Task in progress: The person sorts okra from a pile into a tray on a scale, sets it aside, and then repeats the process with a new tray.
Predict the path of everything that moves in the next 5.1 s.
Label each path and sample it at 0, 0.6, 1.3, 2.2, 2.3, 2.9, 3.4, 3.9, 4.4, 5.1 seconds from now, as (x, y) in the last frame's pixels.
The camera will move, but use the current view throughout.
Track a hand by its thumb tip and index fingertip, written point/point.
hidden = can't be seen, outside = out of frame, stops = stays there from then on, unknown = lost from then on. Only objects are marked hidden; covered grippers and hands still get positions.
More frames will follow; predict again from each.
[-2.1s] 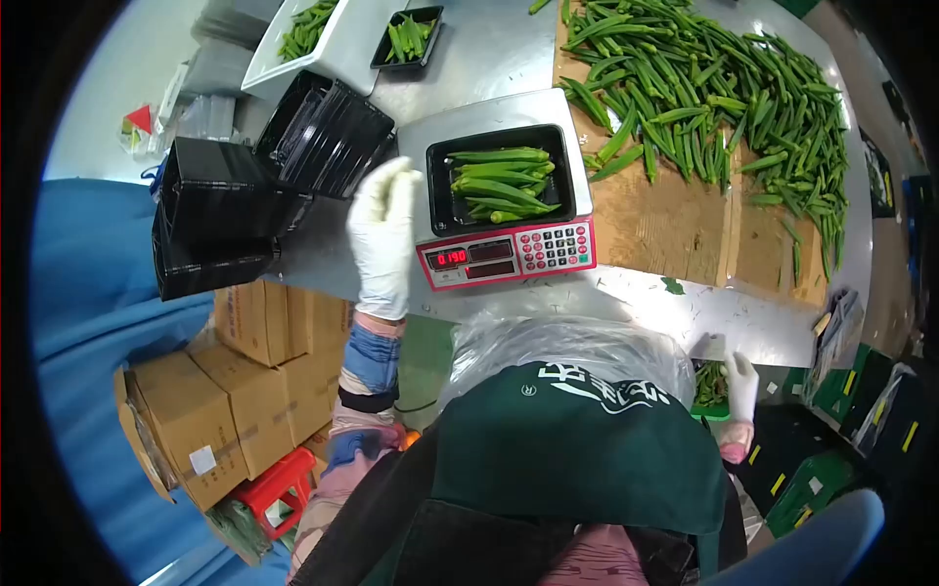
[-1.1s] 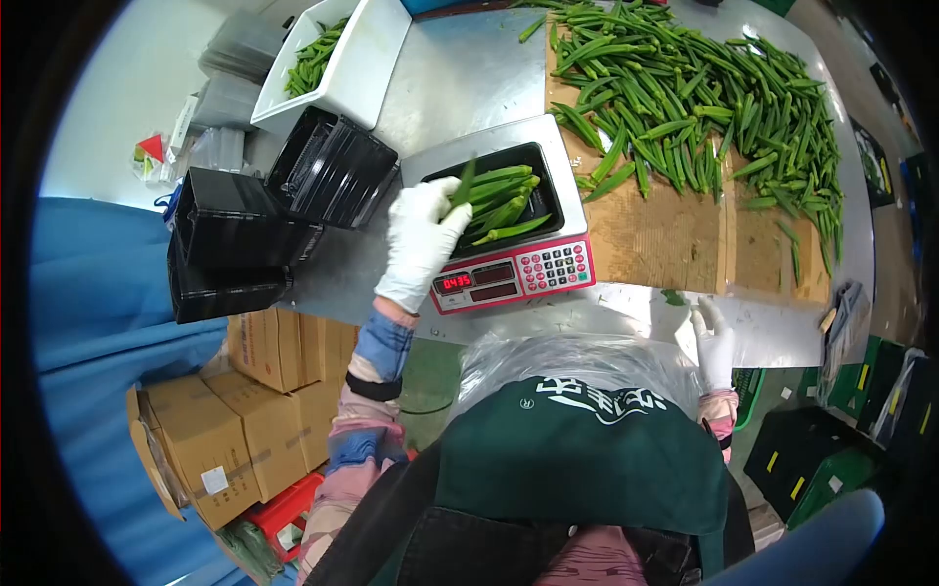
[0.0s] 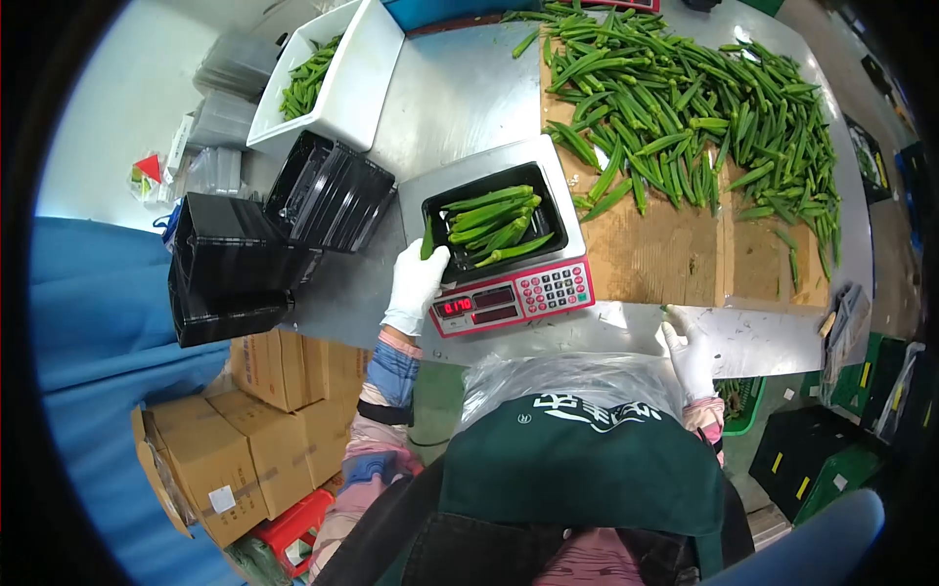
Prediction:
black plastic tray: (494, 223) (494, 223) (494, 223) (494, 223) (494, 223) (507, 198) (439, 112) outside stops
black plastic tray: hidden hidden hidden hidden hidden hidden hidden hidden (323, 201) (471, 211)
okra pod: (427, 239) (419, 203) (440, 222) (439, 223) (440, 218) (438, 210) (385, 127) (332, 163) (276, 211) (456, 223)
left hand: (446, 250)/(445, 251) (442, 210)/(425, 201) (460, 224)/(457, 224) (458, 225)/(457, 216) (459, 219)/(456, 216) (465, 215)/(460, 209) (403, 127)/(401, 122) (287, 191)/(283, 200) (287, 205)/(285, 210) (478, 214)/(477, 201)
right hand: (665, 326)/(670, 306) (670, 303)/(674, 289) (648, 185)/(645, 188) (620, 224)/(615, 214) (623, 234)/(617, 225) (553, 220)/(553, 201) (639, 268)/(638, 259) (624, 271)/(621, 261) (633, 289)/(633, 282) (677, 294)/(679, 279)

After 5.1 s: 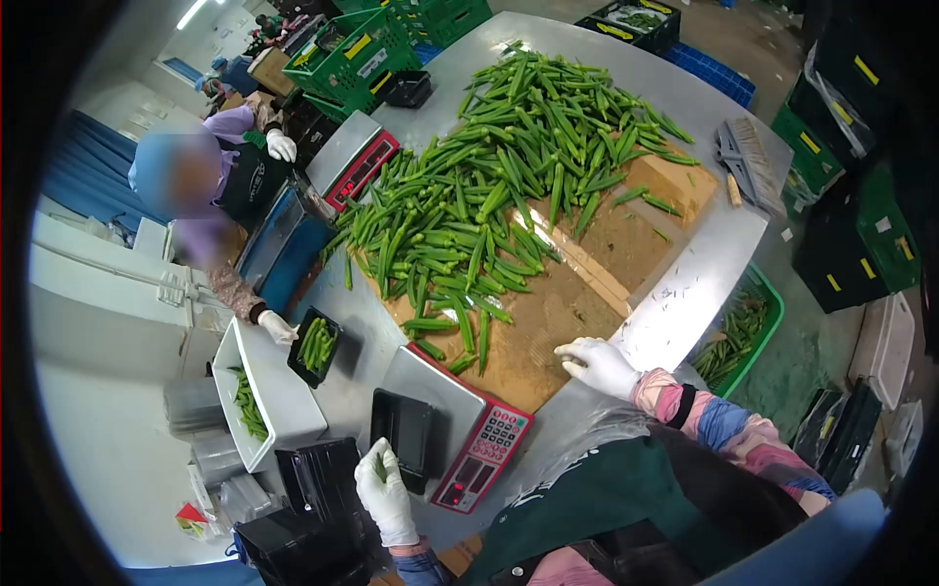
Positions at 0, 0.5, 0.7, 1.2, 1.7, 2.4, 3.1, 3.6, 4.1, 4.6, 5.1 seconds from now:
okra pod: (380, 467) (479, 186) hidden hidden hidden hidden hidden hidden hidden hidden hidden
heap of okra pods: hidden (560, 144) (547, 135) (539, 155) (533, 246) (566, 340) (568, 333) (576, 343) (598, 312) stops
left hand: (387, 453)/(381, 445) (493, 183)/(490, 174) (526, 131)/(522, 114) (530, 148)/(519, 142) (527, 271)/(515, 251) (565, 388)/(551, 349) (571, 413)/(560, 366) (575, 414)/(563, 365) (575, 425)/(575, 400) (574, 420)/(571, 412) (569, 412)/(565, 403)
right hand: (566, 365)/(559, 352) (591, 148)/(605, 132) (559, 128)/(574, 113) (545, 154)/(562, 126) (558, 259)/(546, 226) (597, 350)/(572, 318) (601, 341)/(589, 302) (590, 353)/(568, 310) (626, 314)/(612, 288) (641, 284)/(640, 258) (635, 300)/(638, 283)

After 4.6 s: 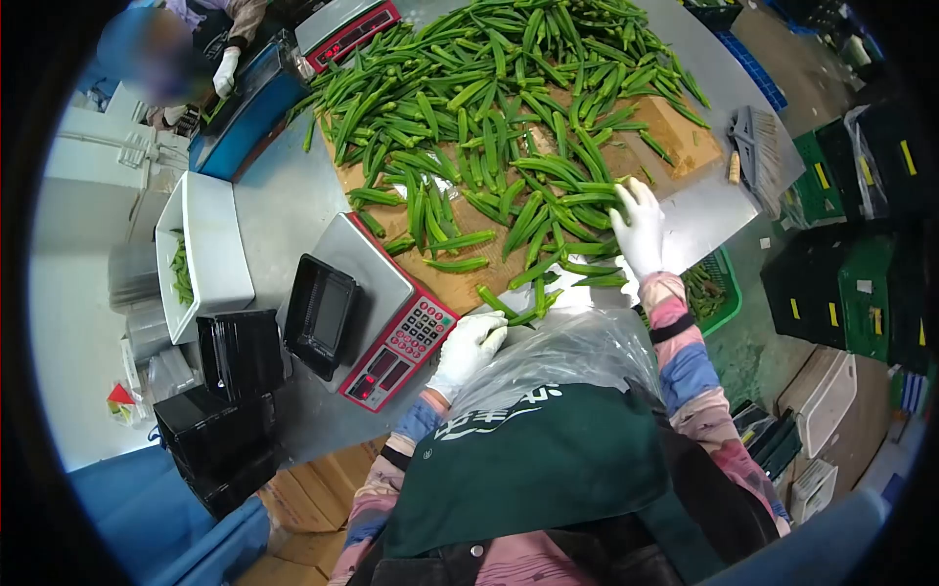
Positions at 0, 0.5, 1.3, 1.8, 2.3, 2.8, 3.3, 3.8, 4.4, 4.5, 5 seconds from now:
bunch of okra pods: (496, 303) (495, 302) (521, 257) (471, 284) (471, 229) (513, 196) (514, 227) (500, 251) (497, 268) (497, 275) (528, 275)
bunch of okra pods: hidden hidden hidden hidden (585, 182) (595, 209) (653, 204) (625, 241) (581, 244) (585, 249) (574, 269)
left hand: (504, 334)/(503, 325) (501, 324)/(499, 313) (547, 249)/(552, 233) (494, 279)/(503, 275) (503, 231)/(502, 229) (524, 204)/(513, 190) (532, 232)/(524, 216) (523, 258)/(517, 245) (522, 266)/(523, 243) (519, 273)/(519, 249) (530, 283)/(533, 249)
right hand: (613, 213)/(620, 186) (601, 228)/(609, 213) (549, 298)/(548, 260) (624, 215)/(630, 202) (592, 202)/(602, 182) (609, 223)/(611, 198) (648, 214)/(638, 206) (639, 253)/(635, 235) (593, 250)/(590, 245) (598, 243)/(599, 241) (558, 283)/(544, 263)

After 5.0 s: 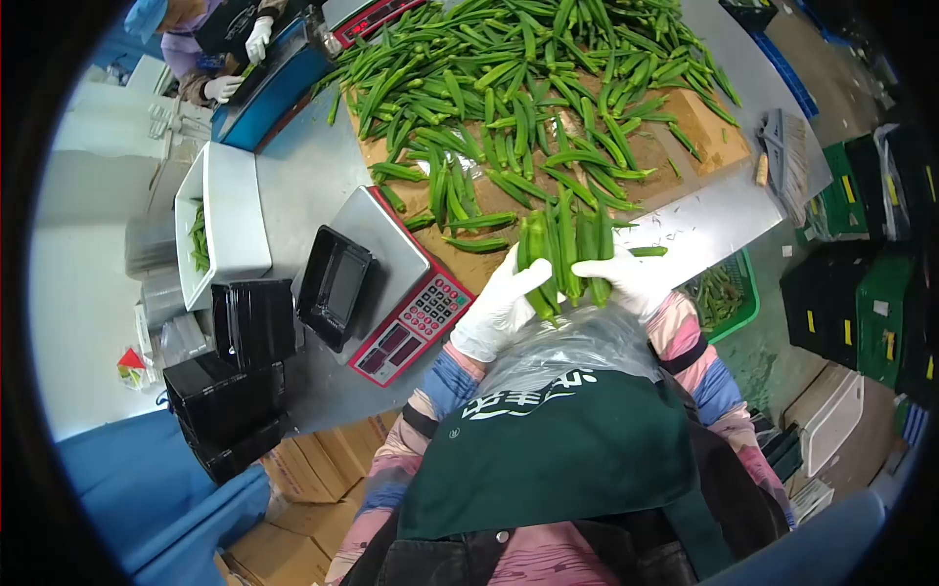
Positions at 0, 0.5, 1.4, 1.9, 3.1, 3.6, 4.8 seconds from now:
bunch of okra pods: (546, 259) (484, 269) (456, 316) (471, 310) (331, 290) stops
left hand: (546, 267)/(553, 233) (468, 283)/(494, 251) (419, 362)/(459, 298) (418, 328)/(491, 280) (532, 301)/(533, 285) (541, 292)/(548, 273) (287, 349)/(279, 344)
right hand: (576, 269)/(563, 248) (486, 334)/(491, 259) (462, 279)/(454, 251) (643, 190)/(625, 174) (613, 280)/(614, 256) (586, 280)/(594, 270) (527, 286)/(528, 272)

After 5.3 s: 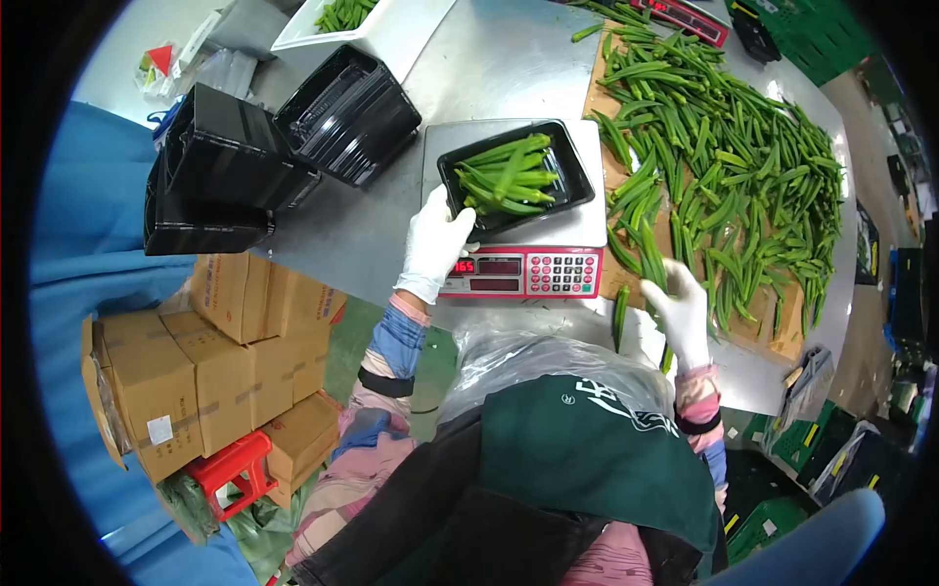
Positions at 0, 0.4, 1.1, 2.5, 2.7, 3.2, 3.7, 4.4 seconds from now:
black plastic tray: (515, 177) (539, 200) (526, 111) (507, 57) stops
black plastic tray: hidden hidden hidden (322, 59) (533, 160) (537, 199) stops
bunch of okra pods: (506, 176) (535, 199) (520, 114) (506, 53) stops
bunch of okra pods: hidden hidden hidden (630, 320) (630, 320) (631, 321) (660, 254) (668, 276)
bunch of okra pods: hidden hidden hidden (683, 351) (686, 349) (698, 359) (721, 332) (747, 278)
left hand: (472, 213)/(460, 187) (490, 222)/(483, 206) (473, 131)/(475, 132) (315, 75)/(314, 70) (525, 192)/(530, 180) (628, 333)/(641, 328) (660, 263)/(673, 252) (672, 288)/(675, 271)
right hand: (643, 286)/(651, 265) (585, 210)/(588, 184) (697, 341)/(692, 334) (713, 363)/(707, 361) (673, 356)/(684, 349) (689, 374)/(699, 361) (709, 342)/(723, 331) (741, 284)/(749, 278)

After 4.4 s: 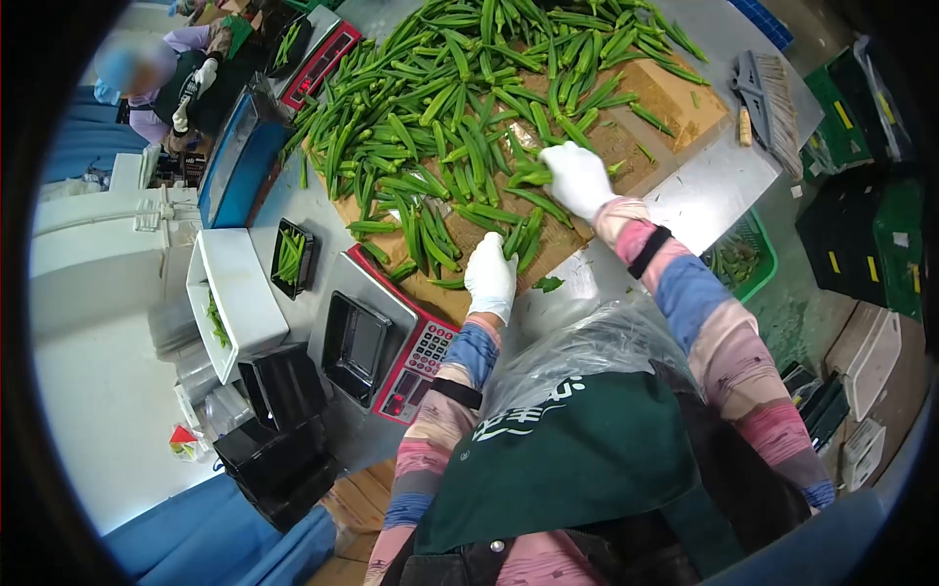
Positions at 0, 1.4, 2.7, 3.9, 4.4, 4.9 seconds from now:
bunch of okra pods: (511, 243) (518, 286) (513, 213) (553, 281) (426, 307) (297, 372)
bunch of okra pods: (534, 174) (565, 256) (768, 273) hidden hidden hidden
left hand: (514, 255)/(498, 244) (507, 278)/(525, 250) (505, 222)/(511, 208) (552, 296)/(559, 261) (388, 335)/(438, 264) (289, 385)/(289, 338)
right hand: (548, 177)/(546, 163) (550, 264)/(541, 252) (747, 278)/(760, 262) (553, 293)/(575, 257) (541, 299)/(519, 286) (526, 287)/(512, 284)

